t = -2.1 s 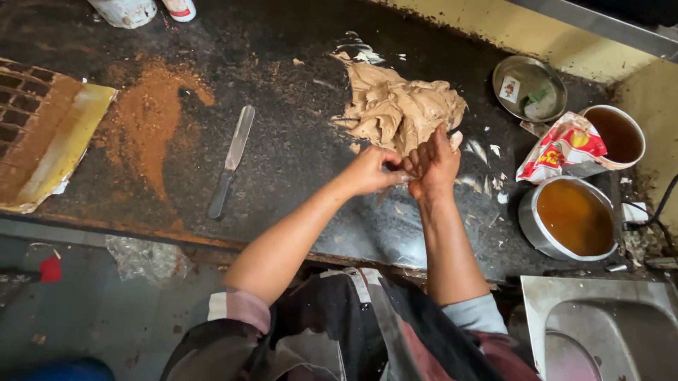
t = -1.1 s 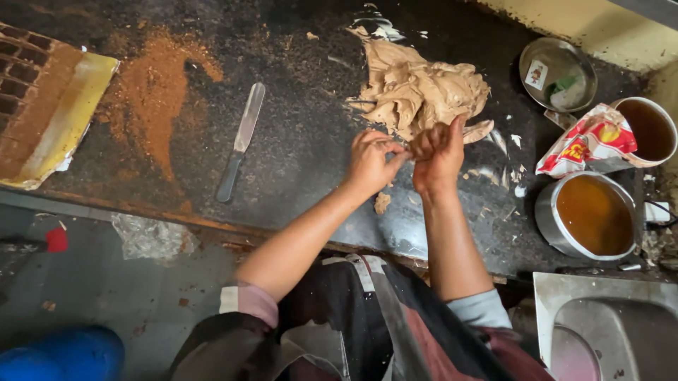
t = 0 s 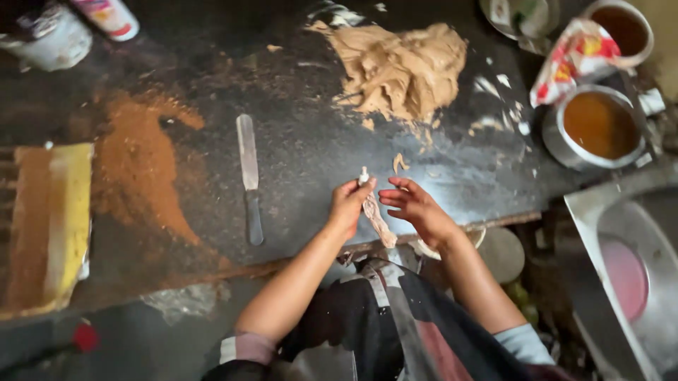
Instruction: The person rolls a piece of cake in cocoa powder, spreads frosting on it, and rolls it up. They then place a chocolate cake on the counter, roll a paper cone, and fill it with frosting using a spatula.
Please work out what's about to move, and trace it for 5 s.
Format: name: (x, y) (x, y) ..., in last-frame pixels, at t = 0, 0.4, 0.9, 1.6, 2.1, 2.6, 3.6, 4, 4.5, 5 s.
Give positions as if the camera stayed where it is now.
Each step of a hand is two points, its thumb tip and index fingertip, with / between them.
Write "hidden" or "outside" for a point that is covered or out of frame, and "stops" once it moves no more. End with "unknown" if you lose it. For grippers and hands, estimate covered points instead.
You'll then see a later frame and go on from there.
crumpled used piping bag: (376, 217) (364, 223) (393, 251) (431, 288) hidden hidden hidden hidden hidden hidden
small metal piping nozzle: (363, 175) (365, 216) (351, 200) (333, 180) (352, 189) (352, 189) hidden hidden hidden hidden
left hand: (370, 183)/(374, 185) (373, 205)/(373, 209) (371, 199)/(368, 206) (342, 189)/(330, 171) (333, 196)/(329, 166) (310, 271)/(303, 263) outside outside outside outside
right hand: (395, 213)/(385, 184) (366, 224)/(374, 213) (368, 223)/(371, 222) (431, 303)/(434, 301) outside (429, 313)/(433, 304) outside outside outside outside

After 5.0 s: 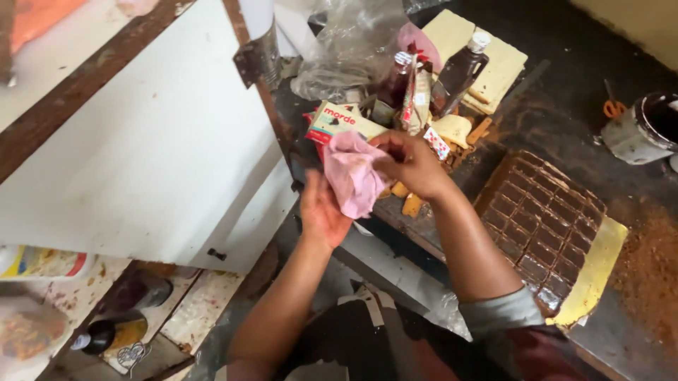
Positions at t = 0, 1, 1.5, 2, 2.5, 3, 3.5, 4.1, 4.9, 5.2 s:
white paper sheet (piping cone): hidden hidden hidden outside outside outside outside (245, 16) (246, 7) (244, 1)
small pink cloth: (355, 173) (332, 193) (327, 163) (438, 151) stops
left hand: (319, 176)/(342, 163) (334, 190)/(336, 180) (318, 190)/(333, 170) (318, 175)/(319, 158) (282, 119)/(286, 114) (287, 116)/(281, 110) (285, 117)/(276, 101) (291, 99)/(286, 87) (296, 88)/(295, 77) (292, 90)/(290, 79)
right hand: (375, 163)/(368, 142) (356, 130)/(358, 109) (339, 183)/(343, 166) (369, 162)/(379, 147) (334, 156)/(330, 142) (297, 115)/(288, 84) (248, 6)/outside (232, 16)/(229, 9) outside outside

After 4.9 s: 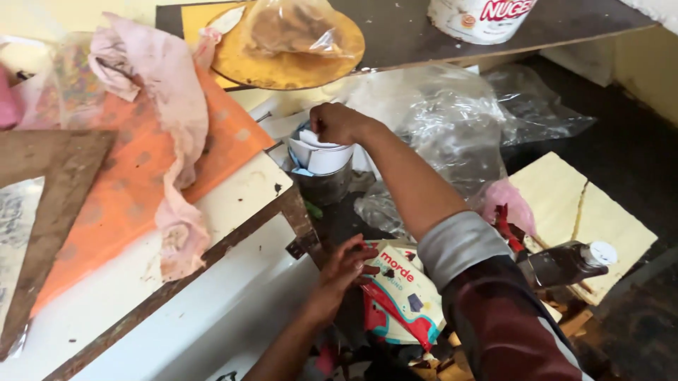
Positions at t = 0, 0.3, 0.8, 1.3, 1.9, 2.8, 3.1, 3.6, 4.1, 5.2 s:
white paper sheet (piping cone): (323, 153) (322, 151) (336, 128) (482, 247) outside outside outside hidden hidden hidden
left hand: (359, 263)/(361, 239) (354, 265)/(355, 241) (360, 270)/(355, 240) (402, 288)/(344, 211) outside unknown
right hand: (323, 139)/(320, 132) (312, 133)/(324, 126) (378, 94)/(375, 80) (649, 363)/(651, 353) outside outside outside unknown

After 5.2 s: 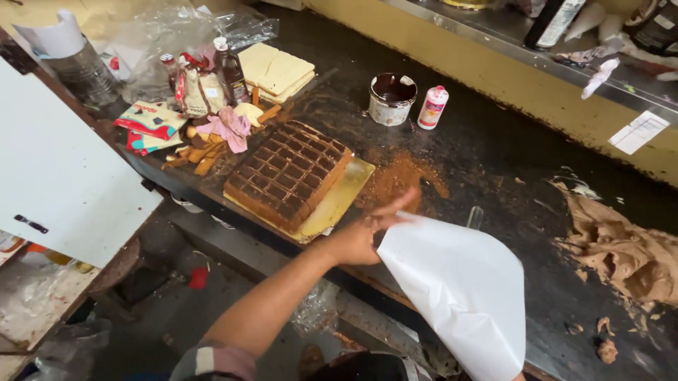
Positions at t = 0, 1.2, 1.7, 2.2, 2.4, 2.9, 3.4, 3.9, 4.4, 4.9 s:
white paper sheet (piping cone): (466, 291) (437, 298) (461, 256) (460, 256) (452, 263) (405, 276) (328, 253) (399, 296) (424, 277) (440, 257)
small metal piping nozzle: (573, 328) (573, 328) (573, 328) (573, 328) (573, 328) (573, 328) (573, 328) (588, 372) (594, 316) hidden
left hand: (395, 253)/(413, 220) (362, 222)/(382, 206) (432, 242)/(434, 206) (453, 261)/(450, 216) (454, 275)/(458, 235) (398, 217)/(388, 212) (307, 205)/(303, 201) (375, 236)/(375, 235) (390, 227)/(391, 230) (412, 212)/(414, 215)
right hand: (455, 290)/(458, 270) (490, 325)/(499, 299) (451, 279)/(460, 251) (436, 267)/(448, 234) (429, 272)/(441, 241) (398, 287)/(400, 260) (456, 317)/(455, 299) (572, 363)/(588, 368) (571, 321)/(592, 320) (502, 255)/(525, 247)

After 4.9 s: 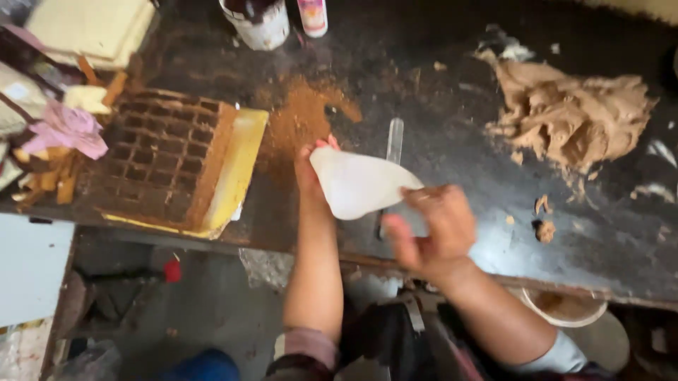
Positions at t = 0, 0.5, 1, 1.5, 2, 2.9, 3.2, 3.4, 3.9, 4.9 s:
metal spatula with black handle: (393, 155) (396, 166) (547, 246) (588, 235) (602, 184) (577, 240) (539, 241) (489, 226) (565, 239) (561, 243)
white paper sheet (piping cone): (360, 182) (367, 192) (396, 199) (430, 224) (434, 241) (398, 222) (394, 219) (398, 211) (379, 214) (374, 208)
dollop of chocolate frosting: hidden hidden hidden hidden hidden (536, 193) (526, 194) (493, 191) (546, 200) (558, 203)
left hand: (316, 144)/(318, 147) (336, 151)/(341, 151) (376, 147)/(378, 151) (401, 170)/(402, 170) (395, 192)/(396, 190) (373, 169)/(375, 169) (373, 166)/(375, 167) (376, 159)/(378, 161) (358, 159)/(361, 161) (354, 159)/(357, 161)
right hand: (386, 205)/(406, 189) (396, 205)/(407, 188) (528, 275)/(530, 274) (630, 286)/(614, 253) (604, 185)/(611, 186) (604, 287)/(603, 268) (523, 260)/(527, 264) (485, 243)/(488, 254) (567, 281)/(575, 263) (577, 288)/(576, 259)

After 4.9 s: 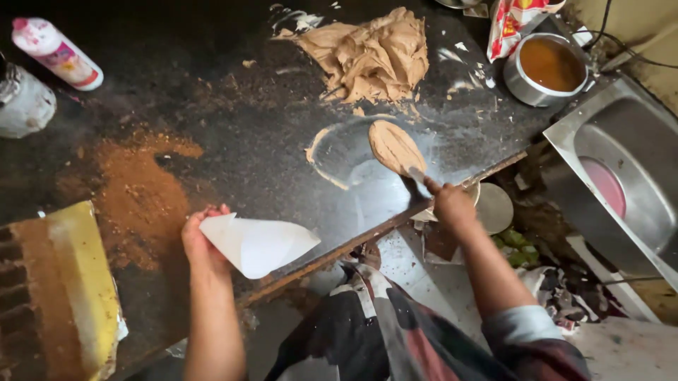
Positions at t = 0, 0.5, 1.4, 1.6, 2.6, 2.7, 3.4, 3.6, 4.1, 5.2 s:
metal spatula with black handle: (415, 175) (382, 167) (432, 187) (399, 180) (434, 193) (417, 185) (360, 247) (361, 238) (396, 215) (410, 178)
white paper sheet (piping cone): (257, 243) (251, 259) (262, 272) (265, 277) (261, 256) (259, 262) (191, 234) (227, 233) (353, 201) (230, 179)
dollop of chocolate frosting: (395, 147) (377, 138) (367, 160) (372, 157) (382, 157) (385, 159) (312, 238) (312, 230) hidden hidden
left hand: (205, 211)/(210, 211) (196, 226)/(201, 224) (202, 246)/(204, 244) (206, 252)/(210, 251) (203, 227)/(208, 227) (204, 234)/(210, 232) (116, 241)/(120, 241) (165, 227)/(168, 229) (318, 170)/(322, 170) (244, 184)/(239, 179)
right hand: (443, 202)/(431, 180) (377, 188)/(384, 196) (438, 212)/(441, 211) (394, 211)/(396, 213) (438, 215)/(441, 213) (412, 214)/(415, 215) (385, 259)/(387, 265) (391, 253)/(391, 258) (399, 227)/(414, 217) (449, 192)/(436, 176)

